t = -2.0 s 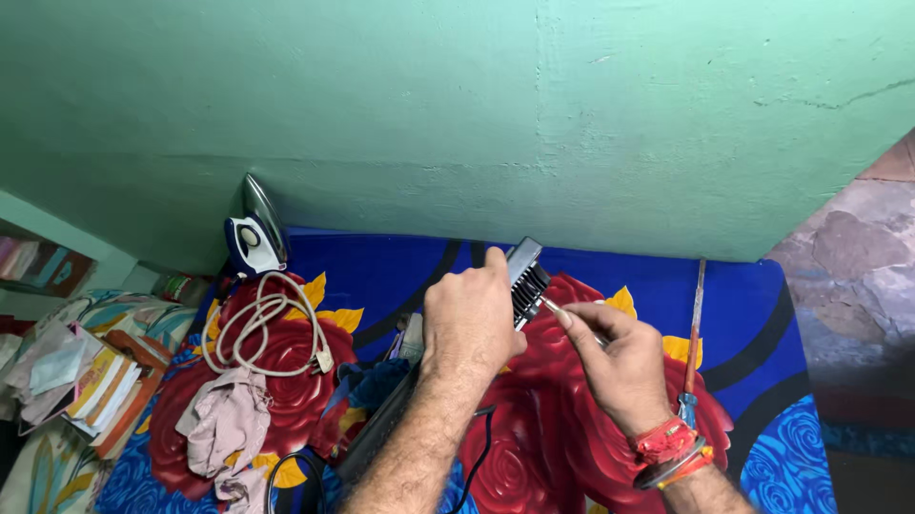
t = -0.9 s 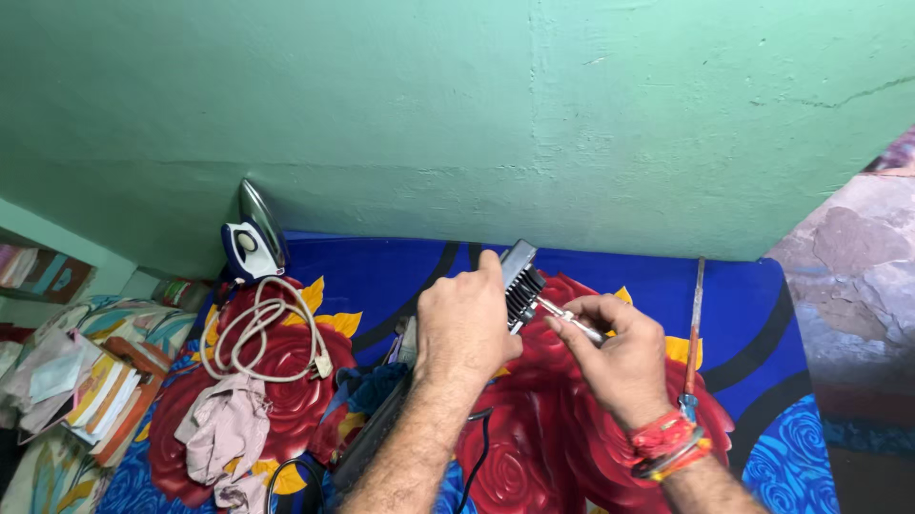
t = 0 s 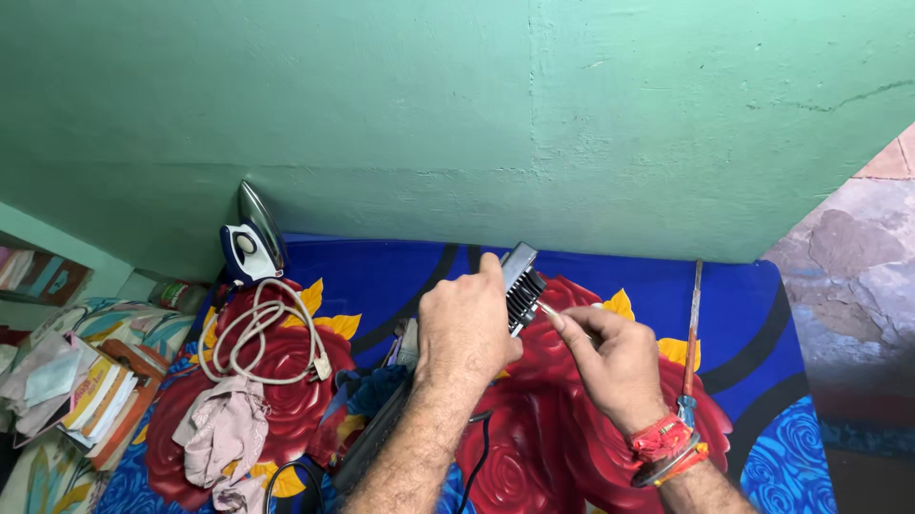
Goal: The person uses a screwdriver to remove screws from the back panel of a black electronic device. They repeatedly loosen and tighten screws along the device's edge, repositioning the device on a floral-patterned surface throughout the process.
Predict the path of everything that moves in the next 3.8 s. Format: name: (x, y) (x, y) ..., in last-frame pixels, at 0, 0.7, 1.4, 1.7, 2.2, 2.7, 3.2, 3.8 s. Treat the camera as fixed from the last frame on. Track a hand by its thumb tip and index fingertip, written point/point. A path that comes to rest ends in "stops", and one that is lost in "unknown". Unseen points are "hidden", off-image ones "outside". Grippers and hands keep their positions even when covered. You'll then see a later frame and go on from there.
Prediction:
black induction cooktop with cord: (493, 323) (492, 324) (491, 324) (491, 323) (490, 324) (494, 328) (470, 364) (470, 357)
small clear-handled tester screwdriver: (565, 323) (572, 321) (565, 320) (570, 321) (562, 320) (570, 327) (577, 290) (553, 289)
left hand: (511, 344)/(486, 285) (511, 343)/(485, 282) (513, 345)/(486, 284) (512, 344)/(485, 282) (510, 346)/(483, 283) (540, 331)/(497, 275) (512, 254)/(496, 230) (509, 252)/(499, 228)
right hand: (559, 319)/(564, 317) (553, 316)/(565, 308) (554, 320)/(559, 316) (558, 319)/(563, 309) (558, 317)/(566, 315) (549, 325)/(561, 315) (544, 292)/(558, 264) (518, 286)/(530, 260)

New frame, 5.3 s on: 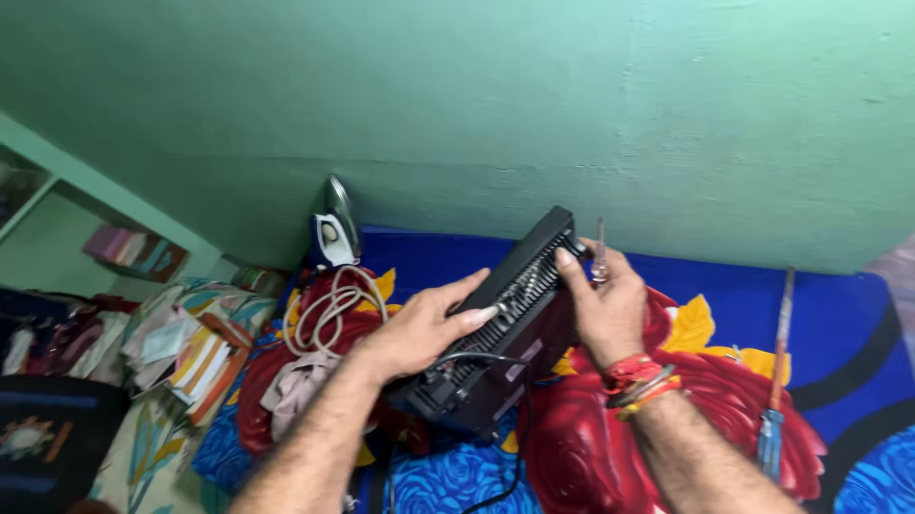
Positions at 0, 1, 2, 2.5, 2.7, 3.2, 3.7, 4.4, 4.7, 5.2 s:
black induction cooktop with cord: (503, 331) (496, 339) (509, 336) (504, 335) (510, 332) (462, 336) (476, 380) (484, 392) (484, 389) (475, 369)
small clear-handled tester screwdriver: (600, 254) (605, 251) (619, 259) (619, 260) (606, 259) (475, 432) (503, 446) (464, 482) (474, 490) (492, 480)
left hand: (491, 313)/(484, 267) (403, 353)/(433, 330) (533, 295)/(525, 240) (534, 293)/(528, 241) (531, 286)/(528, 234) (439, 276)/(447, 247) (410, 332)/(421, 309) (416, 344)/(422, 317) (418, 344)/(423, 317) (433, 322)/(431, 291)
right hand: (562, 254)/(579, 242) (567, 258)/(577, 243) (586, 254)/(595, 239) (584, 256)/(597, 242) (573, 257)/(594, 238) (432, 451)/(465, 401) (462, 461)/(495, 414) (468, 486)/(465, 436) (465, 478)/(465, 442) (478, 471)/(484, 428)

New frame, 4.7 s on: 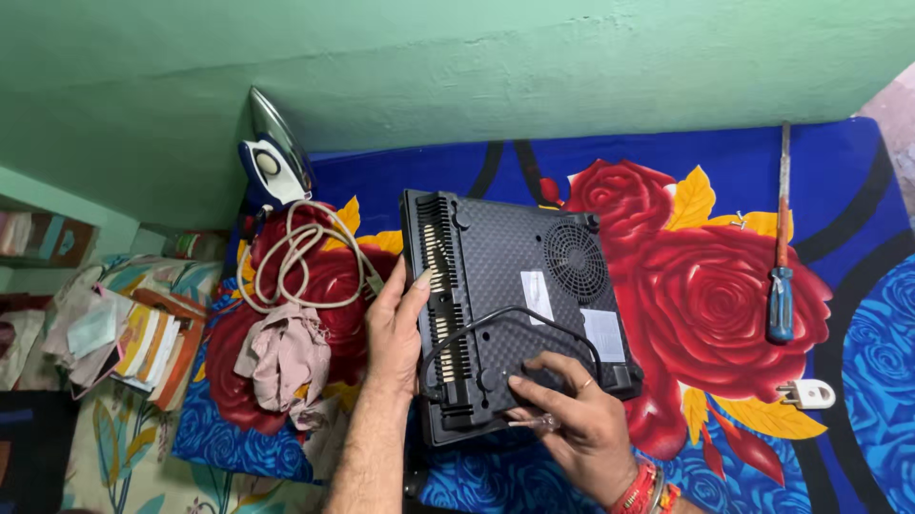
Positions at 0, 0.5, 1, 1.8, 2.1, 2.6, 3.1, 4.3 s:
black induction cooktop with cord: (515, 311) (503, 292) (513, 257) (507, 237) (517, 234) (494, 224) (498, 211) (503, 194)
small clear-handled tester screwdriver: (535, 423) (554, 408) (585, 355) (563, 370) (570, 360) (561, 309) (536, 280) (526, 287)
left hand: (424, 279)/(419, 246) (440, 248)/(424, 213) (458, 256)/(440, 213) (534, 369)/(475, 272) (539, 371)/(483, 267) (462, 352)/(423, 258) (472, 340)/(436, 255) (429, 306)/(420, 250)
right hand: (518, 411)/(513, 375) (532, 401)/(530, 355) (532, 398)/(556, 299) (541, 370)/(545, 299) (545, 368)/(554, 296) (521, 307)/(510, 252) (492, 309)/(487, 292) (477, 298)/(471, 287)

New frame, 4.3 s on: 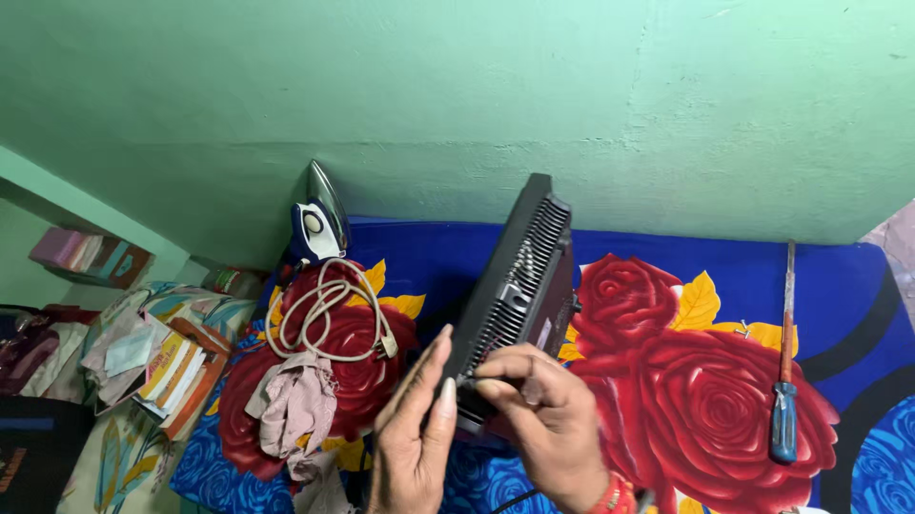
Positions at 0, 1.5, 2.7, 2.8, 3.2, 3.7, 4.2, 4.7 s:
black induction cooktop with cord: (520, 300) (514, 300) (518, 331) (518, 332) (507, 328) (509, 327) (507, 326) (498, 322)
small clear-handled tester screwdriver: (532, 385) (620, 232) (648, 270) (639, 257) (615, 253) (612, 242) (610, 231) (637, 203)
left hand: (444, 390)/(443, 338) (488, 296)/(473, 257) (572, 217)/(535, 222) (574, 221)/(537, 228) (570, 217)/(533, 225) (567, 222)/(531, 226) (562, 215)/(532, 228) (562, 219)/(538, 230)
right hand: (487, 388)/(483, 379) (558, 240)/(618, 193) (637, 279)/(645, 256) (627, 267)/(634, 247) (613, 262)/(616, 241) (613, 260)/(616, 239) (612, 248)/(615, 233) (638, 214)/(627, 200)

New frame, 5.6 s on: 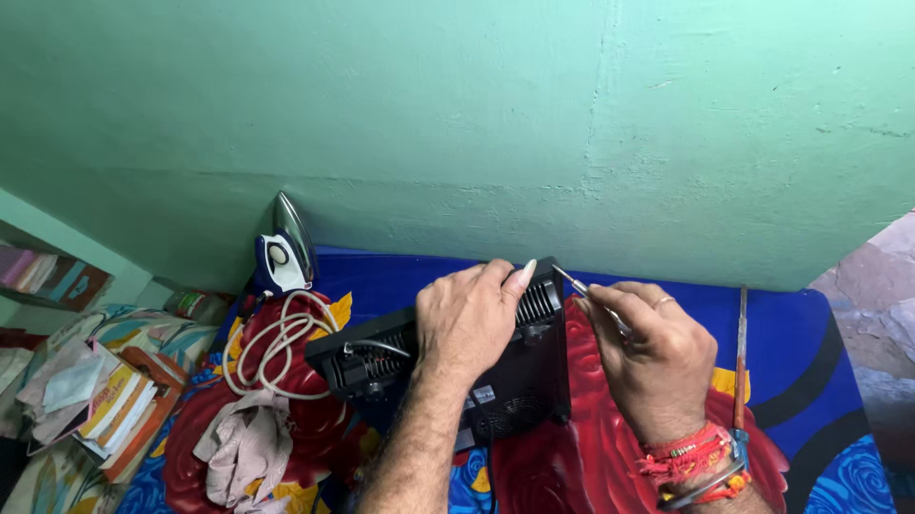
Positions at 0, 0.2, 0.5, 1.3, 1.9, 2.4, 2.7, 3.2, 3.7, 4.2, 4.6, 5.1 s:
black induction cooktop with cord: (469, 374) (467, 372) (463, 374) (460, 369) (464, 373) (459, 371) (461, 378) (448, 392) (432, 387) (431, 384) (431, 400) (430, 402)
small clear-handled tester screwdriver: (592, 298) (595, 304) (591, 301) (593, 267) (595, 261) (581, 288) (602, 274) (603, 270) (597, 271) (597, 295) (605, 292) (607, 289)
left hand: (530, 267)/(507, 276) (527, 263)/(504, 275) (526, 260)/(504, 275) (525, 265)/(504, 285) (533, 278)/(514, 269) (527, 273)/(511, 271) (529, 282)/(525, 283) (562, 349)/(537, 297) (572, 347)/(544, 297) (562, 348)/(539, 303) (565, 376)/(542, 333) (577, 381)/(540, 340)
right hand: (586, 303)/(600, 292) (588, 307)/(600, 299) (583, 306)/(596, 296) (592, 277)/(602, 261) (592, 266)/(606, 241) (589, 296)/(594, 289) (606, 282)/(617, 255) (601, 275)/(615, 259) (593, 275)/(606, 262) (590, 300)/(605, 283) (604, 298)/(614, 274) (618, 291)/(621, 281)

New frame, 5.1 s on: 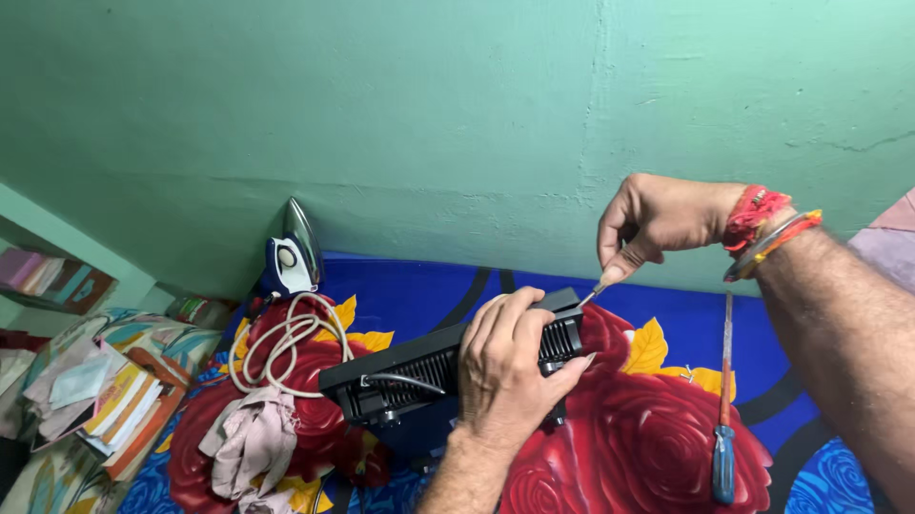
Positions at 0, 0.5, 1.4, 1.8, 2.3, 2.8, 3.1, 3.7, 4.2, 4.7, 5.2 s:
black induction cooktop with cord: (449, 383) (457, 386) (474, 377) (479, 355) (504, 384) (474, 392) (497, 390) (499, 390) (501, 388) (488, 372) (507, 388)
small clear-handled tester screwdriver: (603, 283) (621, 276) (540, 224) (559, 189) (602, 296) (563, 379) (468, 501) (519, 512) (532, 499) (522, 492) (540, 288)
left hand: (580, 361)/(547, 323) (582, 355)/(553, 319) (346, 419)/(323, 395) (444, 424)/(424, 391) (462, 405)/(399, 362) (454, 372)/(416, 361) (444, 383)/(462, 368) (464, 397)/(461, 360) (468, 396)/(458, 355) (455, 393)/(446, 356) (492, 437)/(457, 385)
right hand: (613, 283)/(615, 275) (636, 270)/(646, 262) (548, 232)/(547, 235) (566, 202)/(564, 207) (602, 293)/(596, 302) (547, 403)/(554, 398) outside/(478, 465) (492, 505)/(503, 504) (491, 490)/(500, 491) (488, 477)/(500, 466) (516, 295)/(519, 281)

